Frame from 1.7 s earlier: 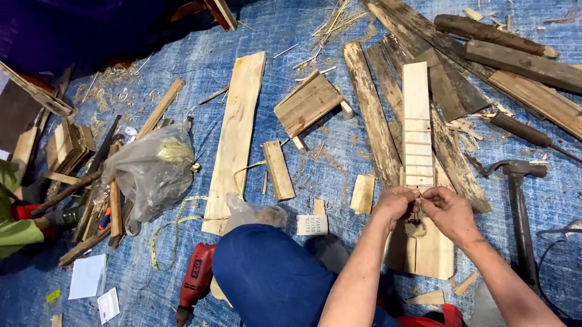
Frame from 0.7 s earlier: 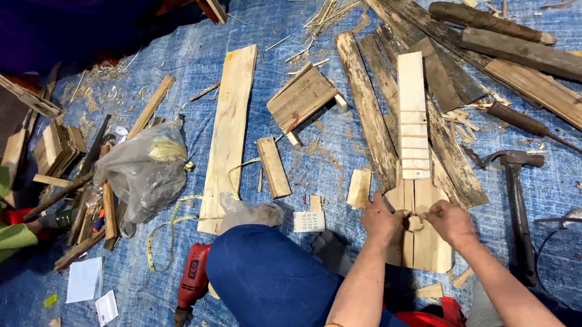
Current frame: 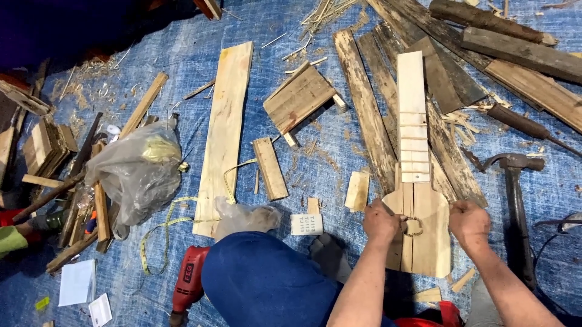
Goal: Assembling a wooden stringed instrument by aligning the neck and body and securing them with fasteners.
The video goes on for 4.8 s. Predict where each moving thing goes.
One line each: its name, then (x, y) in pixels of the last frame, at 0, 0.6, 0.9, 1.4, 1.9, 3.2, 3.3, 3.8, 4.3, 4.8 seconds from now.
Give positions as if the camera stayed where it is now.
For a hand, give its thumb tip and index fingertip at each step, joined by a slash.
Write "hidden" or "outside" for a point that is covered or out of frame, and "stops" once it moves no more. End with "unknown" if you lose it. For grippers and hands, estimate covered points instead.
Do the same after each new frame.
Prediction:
left hand: (403, 218)/(382, 207) (404, 218)/(382, 202) (395, 201)/(386, 188) (406, 197)/(404, 195) (409, 195)/(408, 202) (407, 195)/(409, 196) (408, 194)/(410, 196) (408, 192)/(409, 198) (412, 192)/(408, 199) (410, 192)/(413, 195)
right hand: (455, 209)/(454, 208) (451, 213)/(451, 209) (448, 208)/(446, 199) (412, 208)/(412, 195) (417, 205)/(414, 198) (415, 207)/(413, 195) (415, 207)/(413, 194) (416, 206)/(414, 195) (418, 205)/(416, 194) (420, 204)/(418, 191)

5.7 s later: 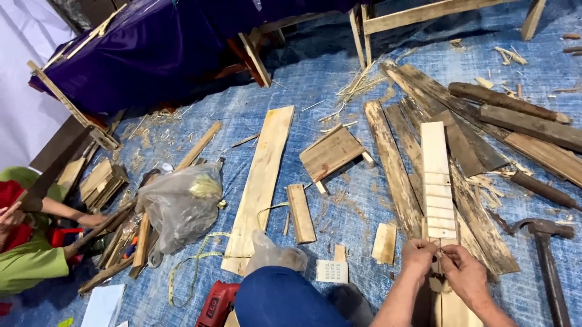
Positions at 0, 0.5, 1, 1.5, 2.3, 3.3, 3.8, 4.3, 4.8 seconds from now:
left hand: (435, 247)/(433, 248) (437, 241)/(436, 251) (436, 248)/(437, 250) (434, 245)/(437, 249) (437, 245)/(439, 251) (419, 267)/(401, 259) (418, 262)/(399, 253) stops
right hand: (444, 261)/(444, 252) (445, 259)/(445, 249) (443, 261)/(444, 246) (447, 256)/(441, 242) (446, 257)/(442, 244) (484, 273)/(485, 268) (471, 272)/(474, 265) (470, 271)/(470, 259) (460, 268)/(459, 261)

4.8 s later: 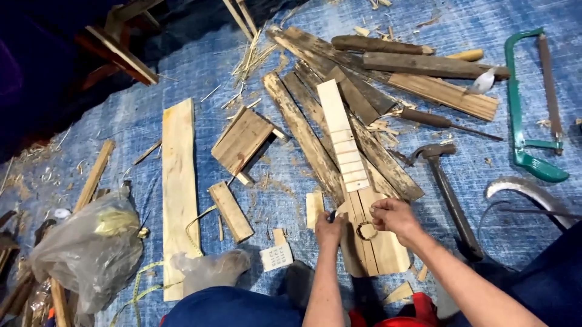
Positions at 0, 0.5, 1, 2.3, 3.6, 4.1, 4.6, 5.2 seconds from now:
left hand: (343, 216)/(330, 215) (342, 223)/(331, 220) (360, 235)/(333, 222) (363, 250)/(327, 218) (362, 245)/(326, 217) (357, 236)/(327, 234) (352, 242)/(345, 238) (351, 240)/(340, 236)
right hand: (374, 214)/(373, 208) (381, 216)/(380, 208) (375, 247)/(372, 242) (380, 261)/(374, 258) (372, 249)/(365, 248) (386, 188)/(380, 187) (360, 165)/(362, 169) (352, 164)/(356, 171)

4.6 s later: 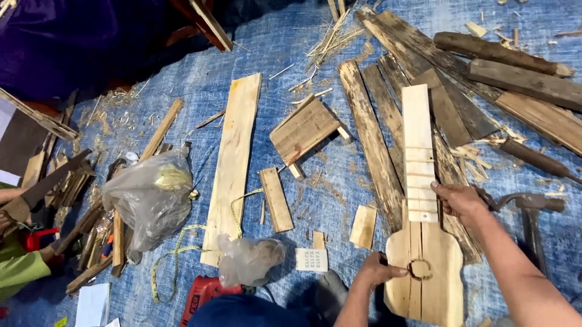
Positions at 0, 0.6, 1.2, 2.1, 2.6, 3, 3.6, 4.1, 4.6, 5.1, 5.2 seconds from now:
handmade wooden guitar: (421, 202) (418, 204) (419, 205) (424, 210) (408, 230) (384, 239) (375, 229) (381, 216) (374, 217) stops
left hand: (404, 275)/(395, 265) (404, 274)/(390, 261) (400, 276)/(389, 259) (370, 263)/(367, 234) (328, 224)/(333, 210) (307, 214)/(310, 210) (312, 208)/(311, 196) (359, 212)/(361, 221) (384, 225)/(389, 231) (382, 223)/(383, 229) (382, 223)/(383, 230)
right hand: (434, 188)/(435, 192) (425, 186)/(428, 194) (426, 188)/(430, 196) (440, 200)/(441, 201) (427, 232)/(428, 237) (392, 245)/(392, 251) (376, 245)/(376, 250) (453, 229)/(460, 219) (479, 232)/(479, 201) (479, 238)/(474, 210) (479, 239)/(475, 210)

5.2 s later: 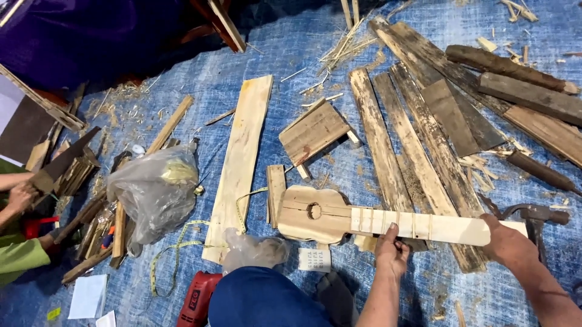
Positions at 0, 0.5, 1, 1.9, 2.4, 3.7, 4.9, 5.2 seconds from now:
handmade wooden guitar: (382, 223) (383, 221) (387, 208) (417, 177) (416, 178) (416, 181) (421, 180) (422, 180)
left hand: (392, 224)/(391, 232) (392, 226)/(391, 232) (403, 218)/(396, 221) (417, 189)/(408, 193) (419, 192)/(411, 195) (426, 271)/(424, 267) (438, 292)/(429, 286) (437, 294)/(432, 289)
right hand: (486, 245)/(483, 218) (490, 258)/(485, 223) (493, 272)/(500, 235) (427, 279)/(461, 274) (426, 283)/(457, 281) (440, 269)/(450, 257) (476, 285)/(472, 276) (467, 295)/(462, 290)

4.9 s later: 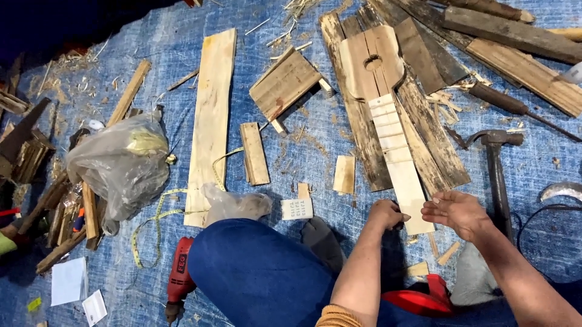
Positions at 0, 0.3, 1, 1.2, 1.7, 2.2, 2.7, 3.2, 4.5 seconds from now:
left hand: (407, 220)/(399, 218) (406, 222)/(402, 220) (410, 227)/(408, 224) stops
right hand: (437, 203)/(434, 198) (429, 214)/(426, 212) (417, 229)/(416, 224) stops

